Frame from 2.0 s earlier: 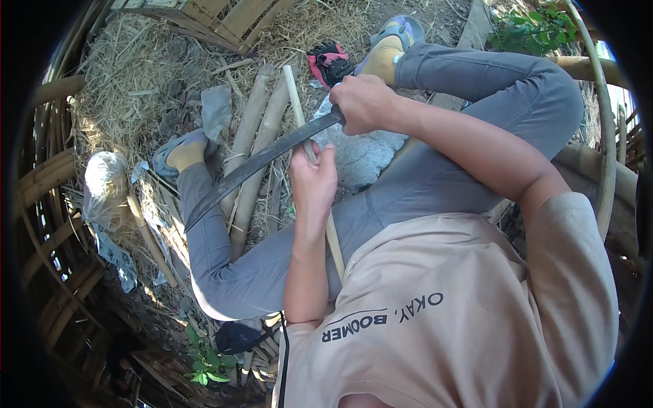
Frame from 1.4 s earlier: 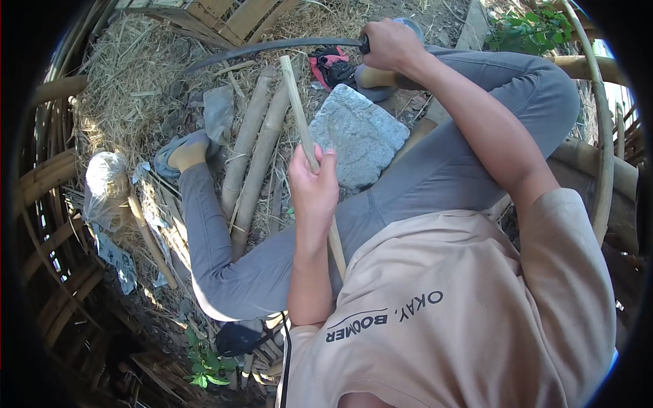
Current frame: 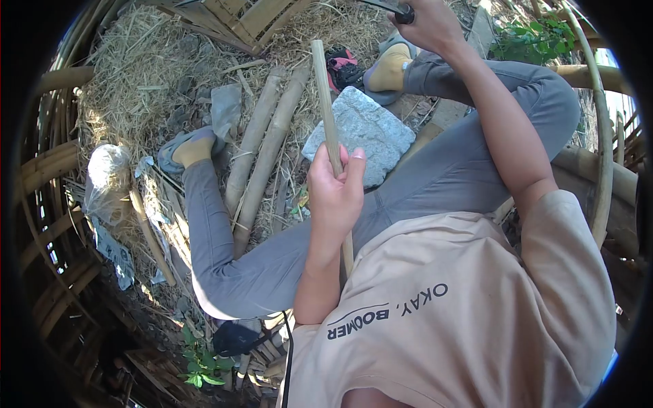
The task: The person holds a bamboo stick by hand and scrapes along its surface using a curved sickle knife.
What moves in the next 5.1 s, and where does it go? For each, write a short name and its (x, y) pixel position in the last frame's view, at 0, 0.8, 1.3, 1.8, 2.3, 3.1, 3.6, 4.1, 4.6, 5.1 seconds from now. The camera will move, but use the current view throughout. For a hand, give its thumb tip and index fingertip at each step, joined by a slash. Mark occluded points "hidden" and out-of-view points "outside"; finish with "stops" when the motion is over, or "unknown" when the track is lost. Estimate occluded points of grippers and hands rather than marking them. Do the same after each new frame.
thin bamboo stick: (336, 163) (316, 174) (337, 157) (320, 144) (320, 159) (320, 164) (329, 159) (309, 150) (308, 163) (319, 159)
curved sickle knife: (384, 4) (251, 116) (253, 56) (251, 112) (272, 119) (270, 147) (270, 133) (289, 33) (262, 154) (273, 161)
left hand: (358, 154)/(348, 166) (326, 146)/(322, 140) (352, 183)/(355, 167) (328, 156)/(339, 134) (327, 140)/(330, 138) (327, 138)/(328, 147) (332, 137)/(335, 157) (314, 138)/(323, 161) (329, 147)/(320, 154) (342, 156)/(329, 155)
right hand: (404, 24)/(407, 21) (337, 112)/(348, 98) (341, 81)/(355, 75) (337, 108)/(349, 96) (344, 119)/(353, 105) (342, 140)/(352, 128) (359, 119)/(355, 107) (374, 59)/(372, 50) (355, 127)/(350, 122) (363, 127)/(354, 116)

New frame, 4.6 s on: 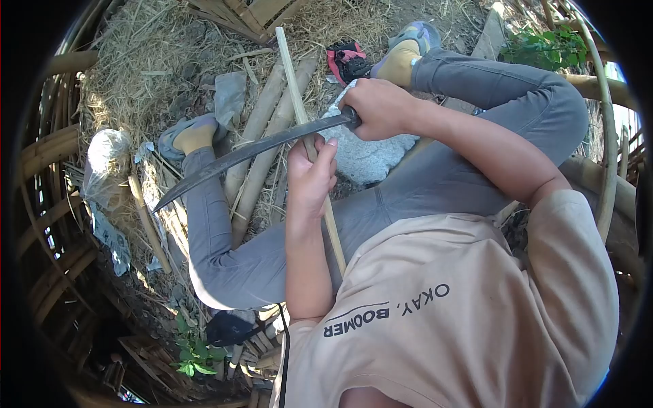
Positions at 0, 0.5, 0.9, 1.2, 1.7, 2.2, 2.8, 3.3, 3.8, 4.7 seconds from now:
thin bamboo stick: (312, 155) (324, 151) (316, 150) (325, 145) (329, 148) (325, 148) (321, 151) (329, 150) (323, 147) (325, 144)
curved sickle knife: (265, 144) (276, 151) (277, 77) (267, 96) (273, 129) (288, 36) (262, 131) (276, 141) (303, 13) (246, 62)
left hand: (335, 139)/(325, 147) (348, 150)/(334, 148) (343, 156)/(331, 155) (353, 147)/(338, 149) (346, 147)/(338, 150) (340, 152)/(335, 154) (337, 135)/(329, 149) (330, 134)/(342, 154) (328, 141)/(340, 163) (312, 130)/(326, 141)
right hand: (362, 121)/(356, 116) (370, 121)/(361, 109) (375, 82)/(370, 67) (372, 88)/(364, 77) (370, 115)/(363, 101) (387, 55)/(381, 42) (360, 117)/(356, 110) (372, 114)/(365, 102) (393, 43)/(395, 30) (357, 87)/(361, 76)

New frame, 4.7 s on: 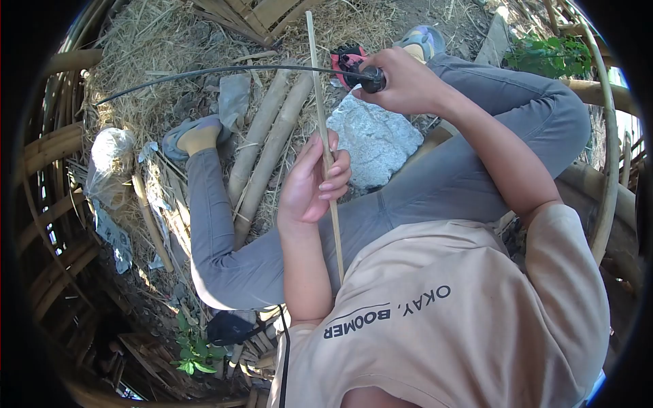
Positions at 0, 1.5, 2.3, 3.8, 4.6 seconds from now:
curved sickle knife: (250, 67) (269, 128) (278, 158) (271, 147) (262, 127)
left hand: (314, 136)/(329, 147) (307, 134)/(325, 140) (351, 147)/(339, 150) (353, 160)/(341, 156) (349, 157)/(337, 157)
right hand: (360, 94)/(364, 83) (356, 121)/(361, 107) (367, 136)/(364, 125) (368, 120)/(359, 106) (358, 113)/(359, 107)

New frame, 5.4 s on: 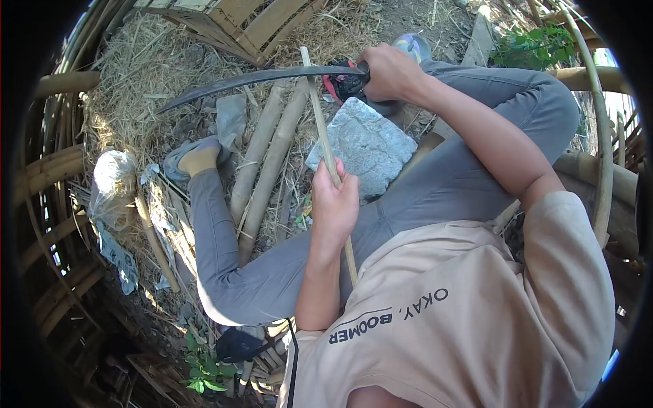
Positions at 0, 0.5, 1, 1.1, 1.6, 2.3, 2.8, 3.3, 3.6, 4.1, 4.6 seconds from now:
thin bamboo stick: (333, 169) (326, 173) (329, 170) (329, 171) (331, 172) (331, 169) (320, 175) (327, 173) (317, 171) (327, 157) (311, 170)
curved sickle knife: (278, 73) (276, 140) (278, 151) (277, 161) (271, 160) (279, 61) (276, 177) (280, 64) (257, 87) (293, 43) (315, 36)
left hand: (353, 177)/(343, 172) (344, 164)/(334, 168) (350, 162)/(341, 165) (349, 163)/(341, 164) (347, 175)/(341, 170) (346, 177)/(341, 172) (335, 173)/(329, 171) (342, 178)/(336, 174) (336, 174)/(329, 175) (352, 180)/(345, 179) (341, 173)/(325, 177)
right hand: (373, 82)/(364, 67) (357, 122)/(353, 112) (351, 145)/(358, 133) (353, 149)/(359, 137) (359, 138)/(355, 128) (374, 69)/(369, 56) (356, 139)/(350, 129) (366, 78)/(368, 68) (357, 101)/(347, 91) (383, 64)/(376, 50) (357, 73)/(372, 63)

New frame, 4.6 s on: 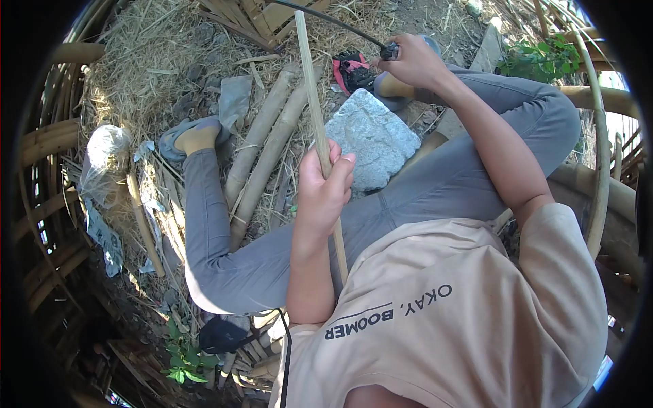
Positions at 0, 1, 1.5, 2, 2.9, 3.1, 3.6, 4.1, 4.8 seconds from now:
thin bamboo stick: (323, 150) (334, 151) (332, 153) (341, 151) (338, 150) (339, 149) (333, 153) (344, 147) (328, 152)
curved sickle knife: (337, 22) (280, 104) (276, 112) (285, 59) (275, 83) (280, 83) (296, 45) (284, 45) (279, 83)
left hand: (354, 155)/(337, 158) (333, 134)/(346, 154) (340, 144)/(350, 160) (350, 150)/(355, 165) (350, 148)/(352, 158) (349, 145)/(353, 160) (342, 152)/(347, 165) (334, 137)/(356, 152) (315, 129)/(333, 128)
right hand: (374, 63)/(388, 56) (367, 101)/(370, 89) (379, 99)/(368, 80) (391, 67)/(386, 47) (377, 79)/(374, 59) (381, 76)/(376, 55) (397, 47)/(394, 28) (393, 59)/(384, 45) (379, 77)/(378, 64)

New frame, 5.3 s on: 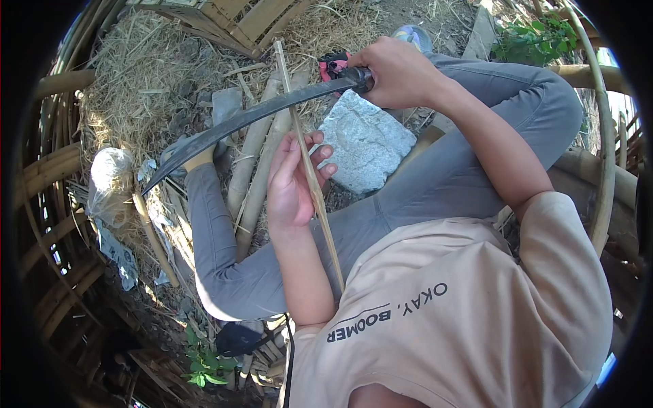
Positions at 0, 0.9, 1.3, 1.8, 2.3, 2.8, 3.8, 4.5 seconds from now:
thin bamboo stick: (310, 171) (308, 173) (321, 172) (323, 173) (323, 173) (320, 175) (322, 179) (316, 180)
curved sickle knife: (260, 110) (260, 111) (260, 123) (265, 109) (259, 131) (251, 131) (258, 85) (269, 34)
left hand: (293, 140)/(306, 134) (285, 135)/(301, 139) (299, 134)/(319, 150) (304, 137)/(320, 155) (307, 138)/(319, 150) (303, 143)/(313, 157) (303, 143)/(315, 158) (297, 154)/(310, 172)
right hand: (354, 90)/(357, 74) (367, 90)/(353, 77) (372, 94)/(355, 72) (371, 76)/(358, 55) (360, 94)/(357, 80) (355, 99)/(351, 87) (362, 82)/(354, 64) (370, 60)/(373, 49)

